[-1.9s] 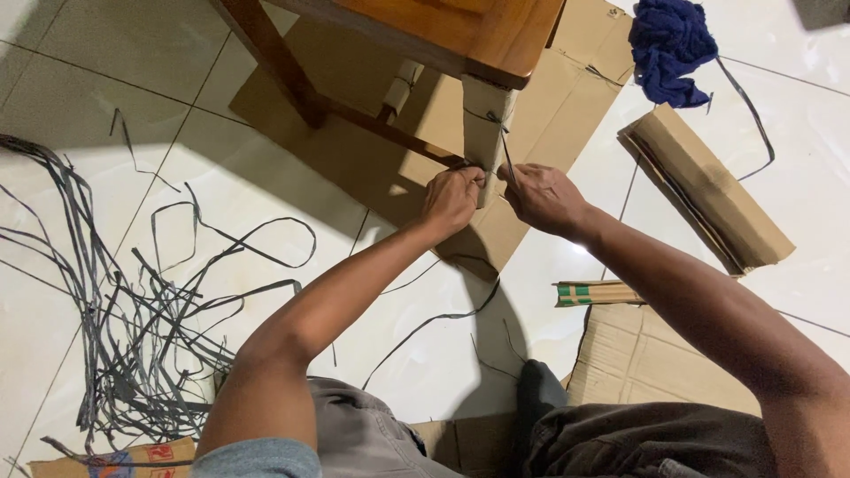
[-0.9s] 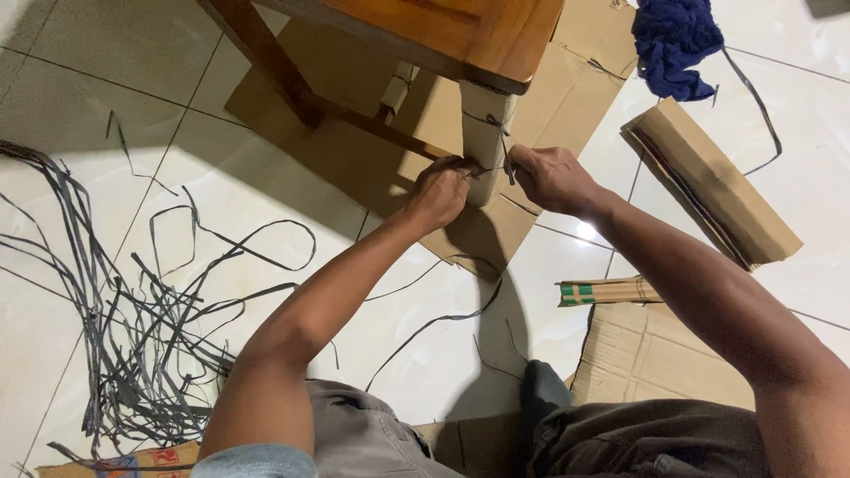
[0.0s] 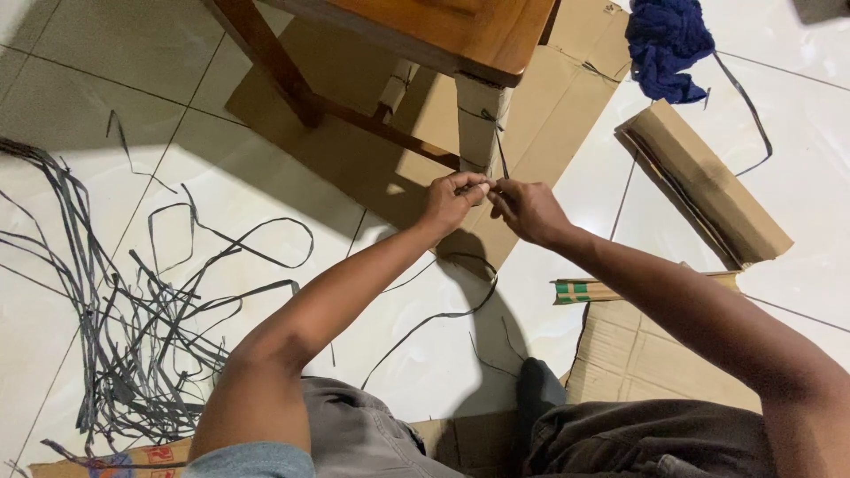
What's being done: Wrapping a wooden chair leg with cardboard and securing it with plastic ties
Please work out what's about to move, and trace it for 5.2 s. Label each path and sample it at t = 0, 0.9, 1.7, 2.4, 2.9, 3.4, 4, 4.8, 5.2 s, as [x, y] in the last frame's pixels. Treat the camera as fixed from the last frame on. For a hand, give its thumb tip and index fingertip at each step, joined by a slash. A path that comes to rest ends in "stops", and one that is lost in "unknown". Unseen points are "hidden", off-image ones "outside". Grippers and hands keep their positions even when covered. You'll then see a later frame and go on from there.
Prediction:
short black plastic tie: [483, 183] [485, 181] [485, 177] [481, 174] [484, 173] [488, 168] stops
left hand: [484, 188]/[487, 180] [484, 193]/[489, 188] [479, 193]/[481, 183] [469, 171]/[474, 187] [483, 166]/[478, 182] [484, 167]/[477, 187] [486, 171]/[480, 186] stops
right hand: [495, 200]/[495, 202] [490, 180]/[498, 186] [492, 182]/[493, 178] [496, 179]/[498, 177] [496, 178]/[497, 178] [500, 174]/[503, 174] [497, 180]/[502, 177] [493, 177]/[499, 176] [493, 176]/[496, 174]

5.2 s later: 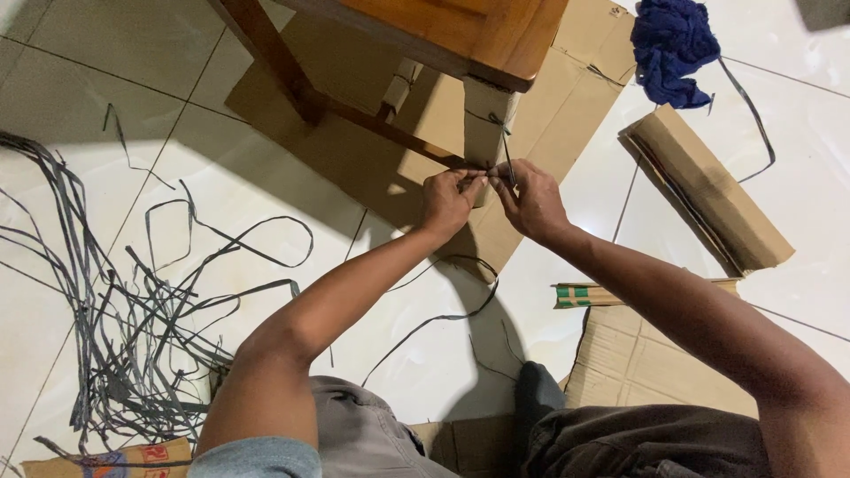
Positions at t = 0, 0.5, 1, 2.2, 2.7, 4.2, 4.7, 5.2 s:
short black plastic tie: [487, 170] [485, 169] [486, 170] [482, 170] [504, 193] stops
left hand: [481, 180]/[480, 179] [482, 176]/[471, 187] [478, 177]/[464, 185] [465, 207]/[466, 206] [463, 215]/[463, 215] [255, 383]/[255, 378] [197, 384]/[181, 367] [172, 367]/[171, 369]
right hand: [492, 181]/[495, 178] [493, 181]/[496, 177] [508, 185]/[510, 174] [489, 187]/[494, 192] [477, 272]/[483, 270] [395, 304]/[400, 296] [374, 307]/[380, 299] [391, 291]/[398, 282]

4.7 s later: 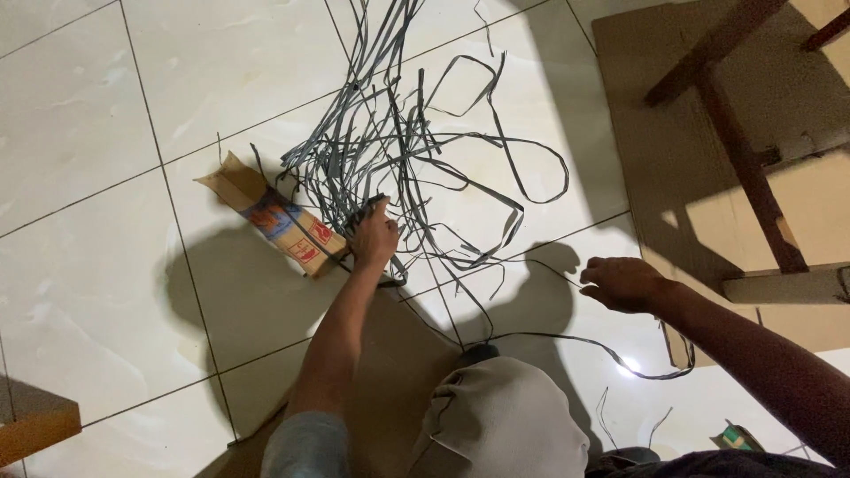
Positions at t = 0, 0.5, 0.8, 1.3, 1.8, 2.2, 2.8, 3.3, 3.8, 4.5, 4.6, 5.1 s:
thin black plastic tie: hidden [400, 194] [444, 185] [635, 193] [703, 254] [800, 326] [782, 364] [784, 344] [833, 297] [807, 296] [792, 292] [762, 292]
left hand: [391, 221]/[389, 199] [404, 197]/[402, 198] [446, 178]/[446, 179] [636, 212]/[629, 211] [700, 237]/[691, 237] [841, 319]/[823, 313] [769, 380]/[756, 374] [728, 301]/[707, 294] [752, 298]/[716, 272] [751, 288]/[741, 275] [726, 273]/[710, 267] [727, 271]/[702, 274]
right hand: [586, 290]/[588, 286] [603, 288]/[607, 284] [583, 261]/[583, 261] [634, 233]/[626, 207] [724, 286]/[718, 291] [792, 330]/[782, 340] [784, 369]/[775, 374] outside/[844, 390] outside [834, 285]/[821, 286] [832, 285]/[817, 285] [820, 280]/[808, 288]

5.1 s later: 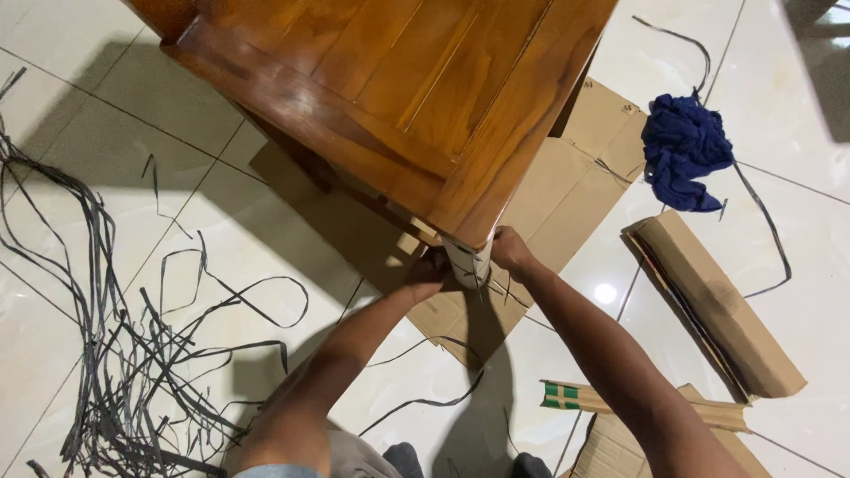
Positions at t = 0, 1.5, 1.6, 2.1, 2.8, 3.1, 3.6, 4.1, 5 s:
thin black plastic tie: [471, 262] [462, 279] [461, 283] [457, 289] [460, 283] [456, 296] [448, 305] [445, 289] [451, 289]
left hand: [450, 258]/[447, 267] [449, 275]/[445, 282] [451, 276]/[446, 282] [448, 284]/[445, 279] [440, 283]/[436, 285] [450, 295]/[450, 291] [453, 295]/[451, 295] [445, 300]/[445, 291] [451, 303]/[453, 295]
right hand: [477, 238]/[477, 247] [471, 285]/[474, 286] [472, 299]/[472, 294] [474, 303]/[467, 294] [493, 291]/[481, 278] [477, 315]/[462, 300] [457, 327]/[447, 317] [443, 281]/[455, 287] [451, 292]/[450, 283]

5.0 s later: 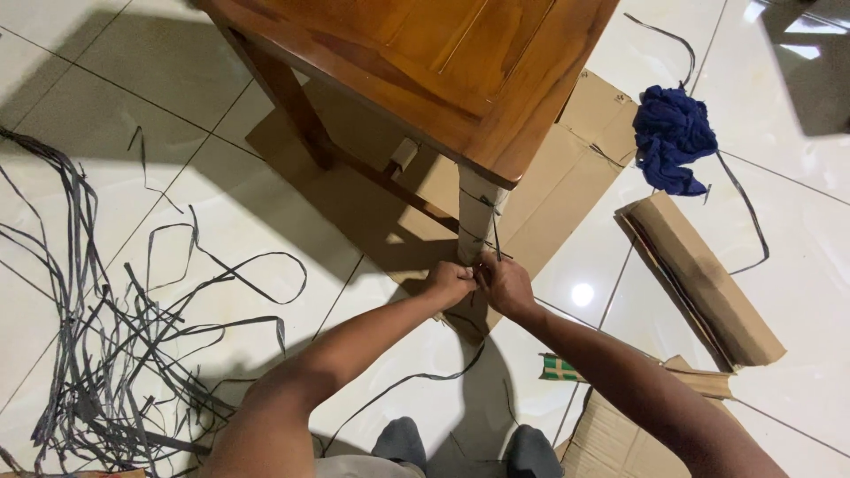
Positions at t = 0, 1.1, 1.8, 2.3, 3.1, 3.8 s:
left hand: [473, 287]/[474, 281] [467, 277]/[470, 277] [465, 268]/[472, 267] [472, 278]/[475, 276] [475, 275]/[470, 269] [459, 261]/[453, 268]
right hand: [479, 273]/[478, 265] [485, 283]/[478, 274] [481, 282]/[478, 274] [487, 274]/[490, 267] [485, 276]/[484, 270] [504, 264]/[502, 260]

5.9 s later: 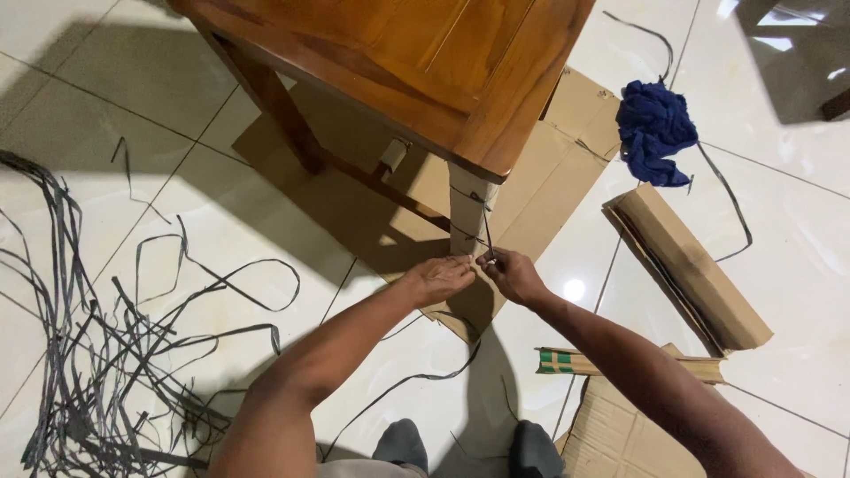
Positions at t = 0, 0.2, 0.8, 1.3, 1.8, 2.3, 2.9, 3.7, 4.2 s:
left hand: [460, 278]/[463, 277] [460, 278]/[469, 277] [459, 263]/[460, 267] [454, 262]/[465, 261] [461, 256]/[482, 249] [463, 257]/[485, 250] [470, 257]/[470, 256] [472, 257]/[470, 254] [465, 259]/[470, 258]

